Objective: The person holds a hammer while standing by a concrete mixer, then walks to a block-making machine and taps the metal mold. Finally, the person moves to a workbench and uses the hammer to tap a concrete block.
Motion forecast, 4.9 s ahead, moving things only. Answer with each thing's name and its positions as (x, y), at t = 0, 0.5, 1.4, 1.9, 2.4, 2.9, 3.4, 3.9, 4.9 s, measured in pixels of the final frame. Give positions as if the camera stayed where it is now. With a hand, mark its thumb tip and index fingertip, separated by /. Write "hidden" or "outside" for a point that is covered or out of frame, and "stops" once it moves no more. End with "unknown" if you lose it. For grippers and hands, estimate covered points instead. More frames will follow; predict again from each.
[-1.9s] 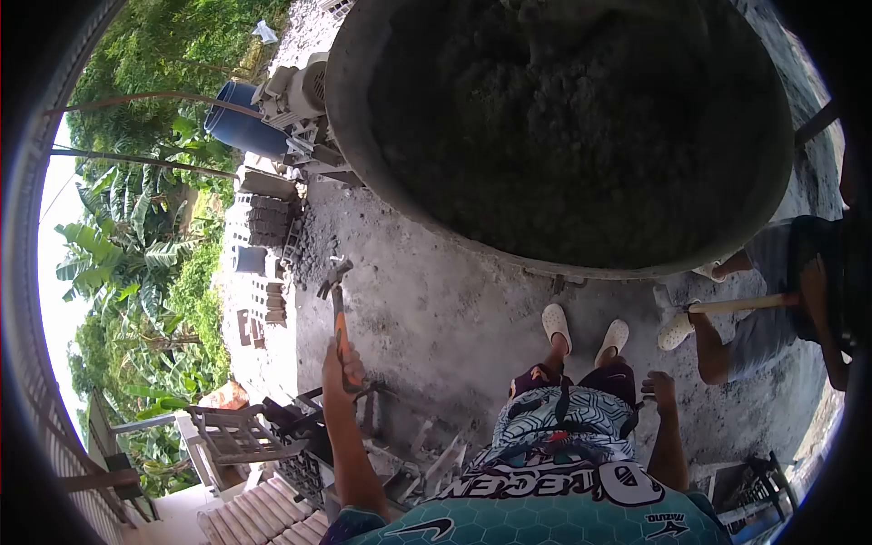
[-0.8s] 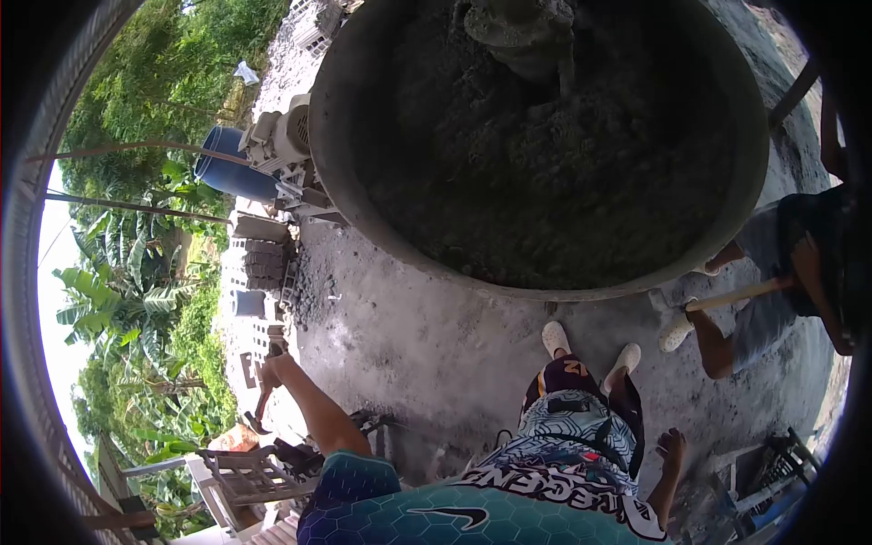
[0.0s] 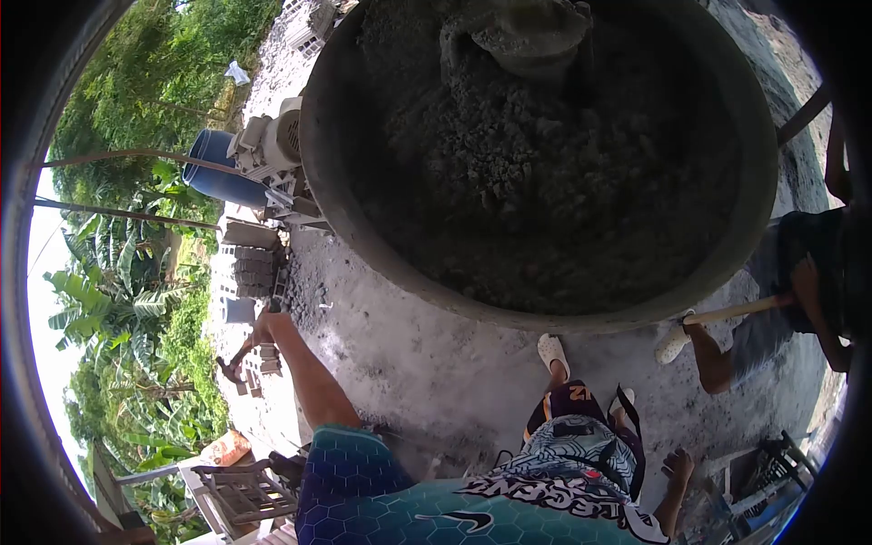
claw hammer with orange and black handle: (245, 350) (299, 394) (479, 520) (603, 401) (471, 517) (342, 477) (442, 343) (388, 385) (299, 375)
left hand: (259, 309)/(271, 303) (288, 405)/(303, 409) (473, 531)/(471, 520) (592, 414)/(609, 415) (465, 510)/(464, 515) (345, 494)/(346, 502) (248, 331)/(265, 345) (253, 154)/(266, 158) (284, 130)/(293, 140)
right hand: (678, 449)/(674, 451) (651, 387)/(647, 387) (703, 401)/(698, 403) (699, 415)/(694, 417) (644, 409)/(635, 408) (359, 472)/(362, 476) (447, 327)/(443, 333) (399, 385)/(392, 386) (302, 370)/(306, 372)

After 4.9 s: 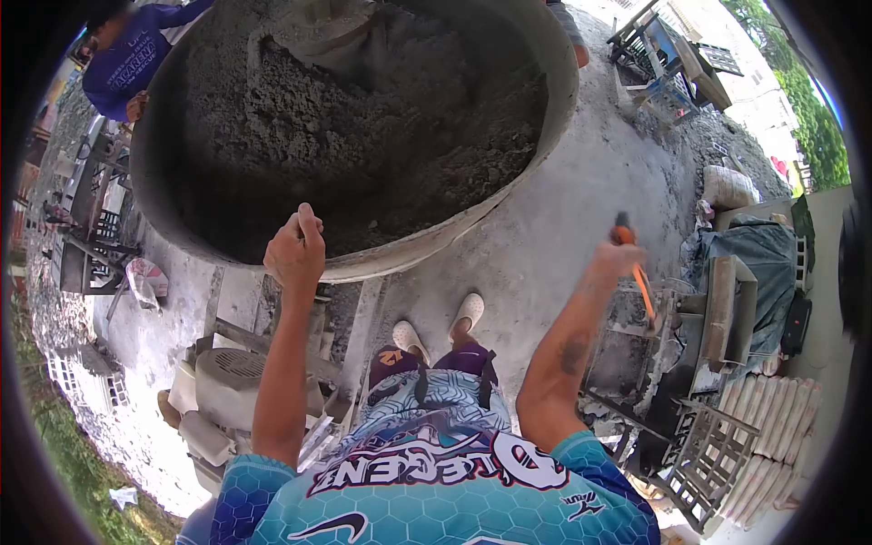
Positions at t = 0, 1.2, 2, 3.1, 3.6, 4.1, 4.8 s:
claw hammer with orange and black handle: (639, 277) (617, 307) (629, 259) (714, 359) (766, 331) (620, 118) (694, 150)
left hand: (302, 207)/(313, 227) (299, 206)/(316, 221) (299, 214)/(321, 227) (314, 193)/(327, 229) (312, 190)/(323, 228) (301, 200)/(312, 233) (512, 63)/(494, 62)
right hand: (634, 268)/(632, 270) (624, 315)/(619, 319) (635, 275)/(629, 282) (712, 336)/(710, 332) (774, 309)/(773, 301) (624, 136)/(623, 145) (690, 156)/(690, 166)

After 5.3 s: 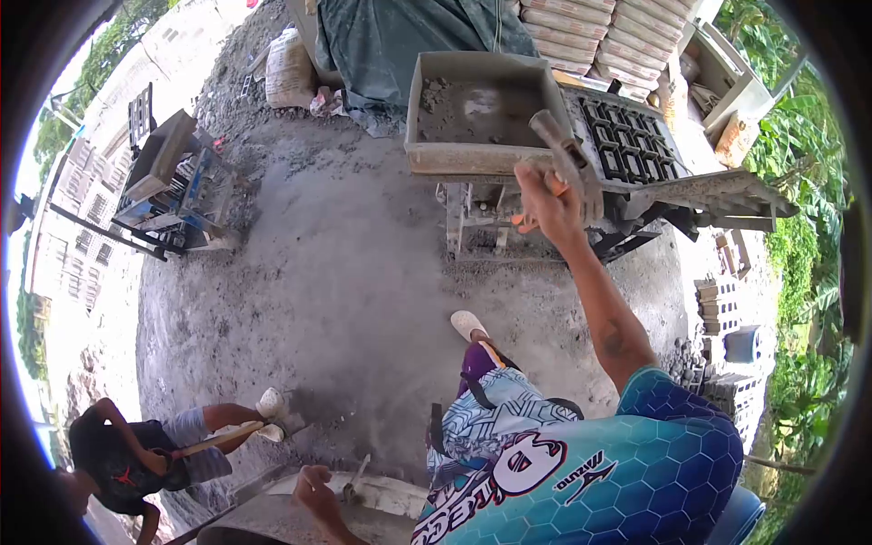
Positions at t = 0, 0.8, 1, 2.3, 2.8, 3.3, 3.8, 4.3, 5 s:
claw hammer with orange and black handle: (548, 188) (486, 75) (492, 29) (412, 264) (458, 332) (569, 3) (493, 74) (503, 15) (399, 114)
left hand: (305, 469)/(322, 476) (371, 427)/(379, 434) (374, 423)/(382, 429) (354, 536)/(355, 533) (386, 317)/(389, 314) (476, 110)/(483, 113) (390, 294)/(386, 301) (391, 300)/(388, 307) (391, 173)/(349, 174)
right hand: (519, 167)/(530, 195) (474, 67)/(478, 75) (475, 20)/(484, 29) (396, 272)/(414, 273) (473, 331)/(438, 327) outside (480, 58)/(489, 67) outside (404, 64)/(419, 75)

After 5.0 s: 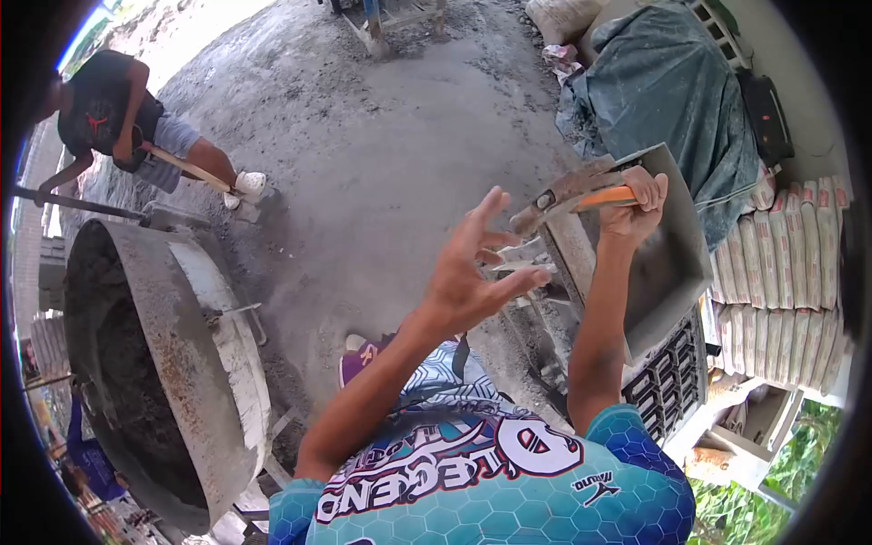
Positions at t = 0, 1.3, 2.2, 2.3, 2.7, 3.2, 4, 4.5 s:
claw hammer with orange and black handle: (599, 199) (166, 321) (166, 331) (185, 312) (172, 255) (170, 257) (161, 226) (156, 278)
left hand: (522, 262)/(495, 201) (169, 464)/(163, 465) (161, 474)/(162, 470) (160, 475)/(163, 470) (161, 473)/(164, 469) (165, 473)/(167, 469) (164, 480)/(169, 472) (167, 480)/(175, 474)
right hand: (663, 178)/(657, 203) (161, 302)/(163, 311) (172, 338)/(175, 338) (189, 317)/(192, 319) (165, 250)/(169, 258) (178, 271)/(183, 272) (164, 232)/(170, 238) (167, 291)/(167, 285)

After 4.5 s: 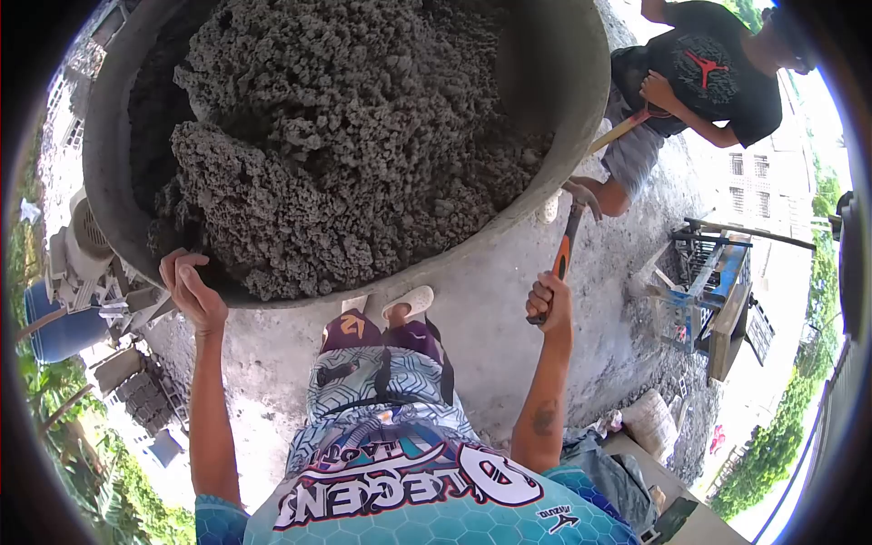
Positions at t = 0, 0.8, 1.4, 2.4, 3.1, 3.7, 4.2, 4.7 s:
claw hammer with orange and black handle: (561, 259) (424, 406) (429, 493) (332, 388) (315, 382) (257, 437) outside (142, 374)
left hand: (186, 266)/(203, 261) (219, 304)/(227, 306) (142, 256)/(144, 234) (128, 256)/(136, 238) (140, 264)/(148, 250) (112, 255)/(118, 238) (104, 225)/(110, 209) (82, 244)/(88, 230)
right hand: (541, 275)/(550, 287) (400, 410)/(392, 418) (455, 464)/(449, 456) (346, 405)/(312, 402) (326, 397)/(292, 398) (266, 434)/(259, 446) outside (161, 398)/(157, 397)

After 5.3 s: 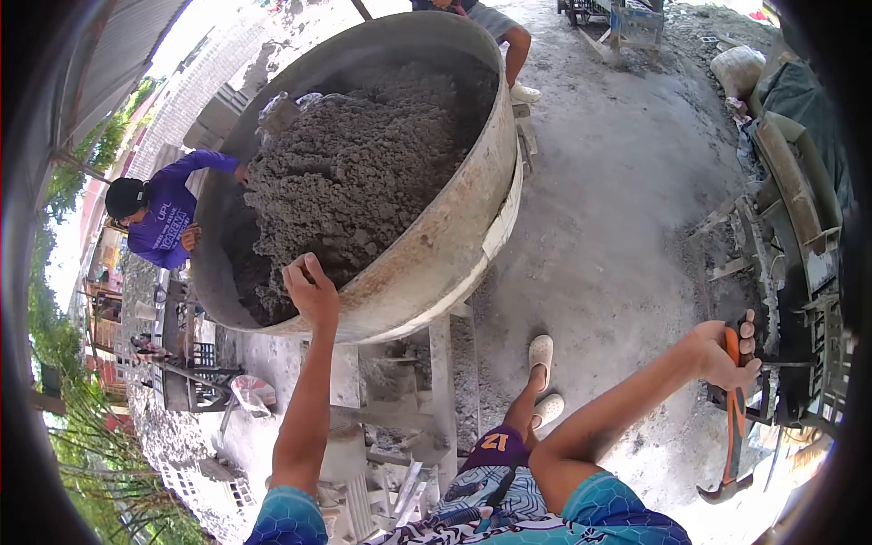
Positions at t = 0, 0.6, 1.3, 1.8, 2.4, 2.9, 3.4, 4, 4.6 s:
claw hammer with orange and black handle: (734, 406) (703, 338) (560, 306) (623, 388) (548, 252) (635, 237) (718, 88) (540, 11) (511, 24)
left hand: (310, 258)/(309, 260) (316, 257)/(315, 260) (303, 257)/(311, 261) (288, 244)/(315, 253) (288, 249)/(310, 256) (303, 200)/(325, 212) (494, 48)/(481, 57) (499, 36)/(475, 36) (486, 33)/(466, 41)
right hand: (731, 326)/(713, 334) (682, 320)/(675, 336) (544, 345)/(554, 352) (620, 404)/(623, 408) (547, 268)/(553, 276) (636, 236)/(636, 245) (718, 78)/(716, 86) (546, 13)/(548, 19) (554, 8)/(549, 13)

